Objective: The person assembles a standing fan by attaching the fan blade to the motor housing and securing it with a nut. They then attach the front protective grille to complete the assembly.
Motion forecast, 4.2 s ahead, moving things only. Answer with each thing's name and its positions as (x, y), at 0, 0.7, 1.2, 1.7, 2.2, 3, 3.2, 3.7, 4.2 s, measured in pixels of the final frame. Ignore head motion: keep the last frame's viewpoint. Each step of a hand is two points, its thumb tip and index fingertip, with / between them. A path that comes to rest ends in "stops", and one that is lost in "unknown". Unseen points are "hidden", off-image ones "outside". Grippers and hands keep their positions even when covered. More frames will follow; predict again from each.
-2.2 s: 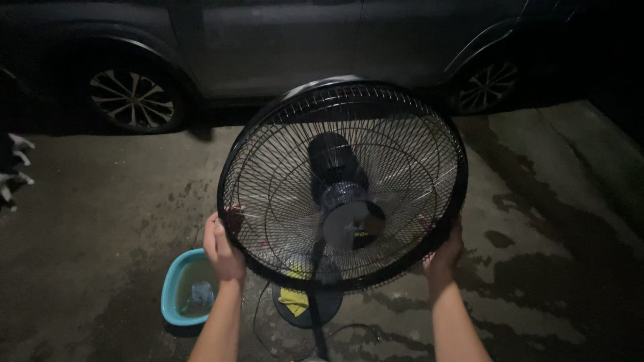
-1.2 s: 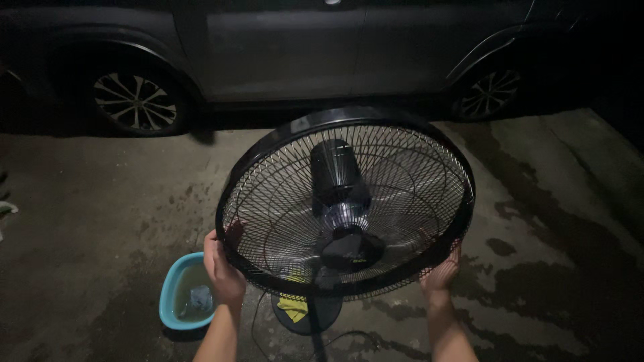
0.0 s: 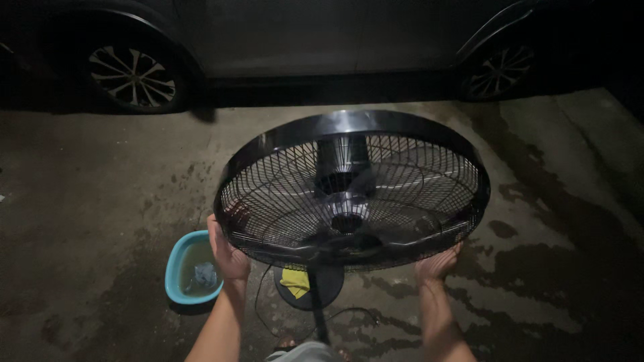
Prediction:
black standing fan with wire grille: (349, 196) (347, 196) (348, 197) (348, 201) (348, 199) (346, 198) (347, 194) (342, 205) (336, 211)
left hand: (213, 224)/(228, 212) (223, 227)/(227, 210) (209, 224)/(234, 208) (210, 234)/(226, 213) (204, 226)/(235, 206) (204, 210)/(235, 186) (207, 205)/(236, 182) (203, 214)/(233, 192) (201, 223)/(231, 196)
right hand: (433, 240)/(449, 231) (476, 230)/(460, 210) (467, 224)/(448, 206) (441, 223)/(441, 216) (468, 224)/(445, 206) (493, 201)/(456, 200) (490, 207)/(458, 192) (464, 221)/(439, 210) (456, 227)/(442, 212)

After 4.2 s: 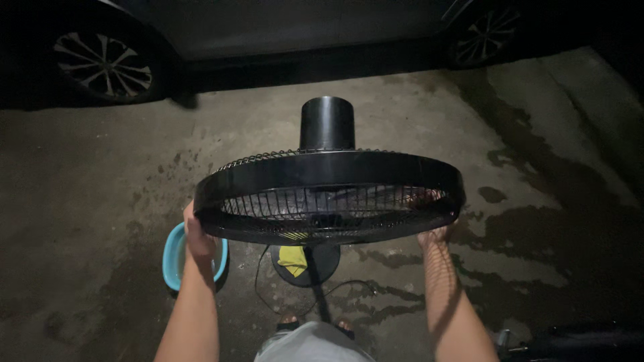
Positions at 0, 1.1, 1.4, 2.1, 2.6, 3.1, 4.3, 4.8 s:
black standing fan with wire grille: (328, 195) (325, 162) (330, 166) (337, 171) (350, 164) stops
left hand: (188, 220)/(217, 189) (191, 158)/(223, 163) (191, 166)/(220, 165) (197, 204)/(226, 174) (201, 201)/(228, 177) (188, 206)/(211, 189) (162, 278)/(164, 248) (161, 282)/(162, 250)
right hand: (448, 201)/(433, 187) (467, 165)/(445, 156) (473, 177)/(444, 165) (474, 202)/(459, 182) (481, 222)/(472, 209) (454, 226)/(448, 211) (269, 258)/(277, 250) (231, 267)/(244, 243)

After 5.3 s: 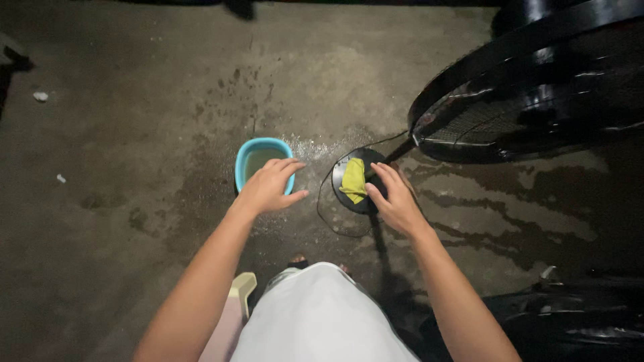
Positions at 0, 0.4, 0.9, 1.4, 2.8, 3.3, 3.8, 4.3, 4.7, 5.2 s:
left hand: (305, 195)/(303, 164) (307, 193)/(306, 163) (314, 195)/(315, 164) (365, 192)/(371, 159) (299, 193)/(302, 185) (293, 221)/(288, 208) (290, 180)/(283, 158) (286, 123)/(285, 100) (290, 102)/(296, 76) (294, 99)/(302, 74)
right hand: (368, 188)/(375, 165) (370, 188)/(377, 165) (381, 190)/(391, 166) (436, 200)/(453, 183) (379, 189)/(382, 183) (350, 204)/(359, 205) (344, 154)/(344, 138) (335, 110)/(343, 88) (338, 104)/(353, 81) (339, 102)/(357, 80)

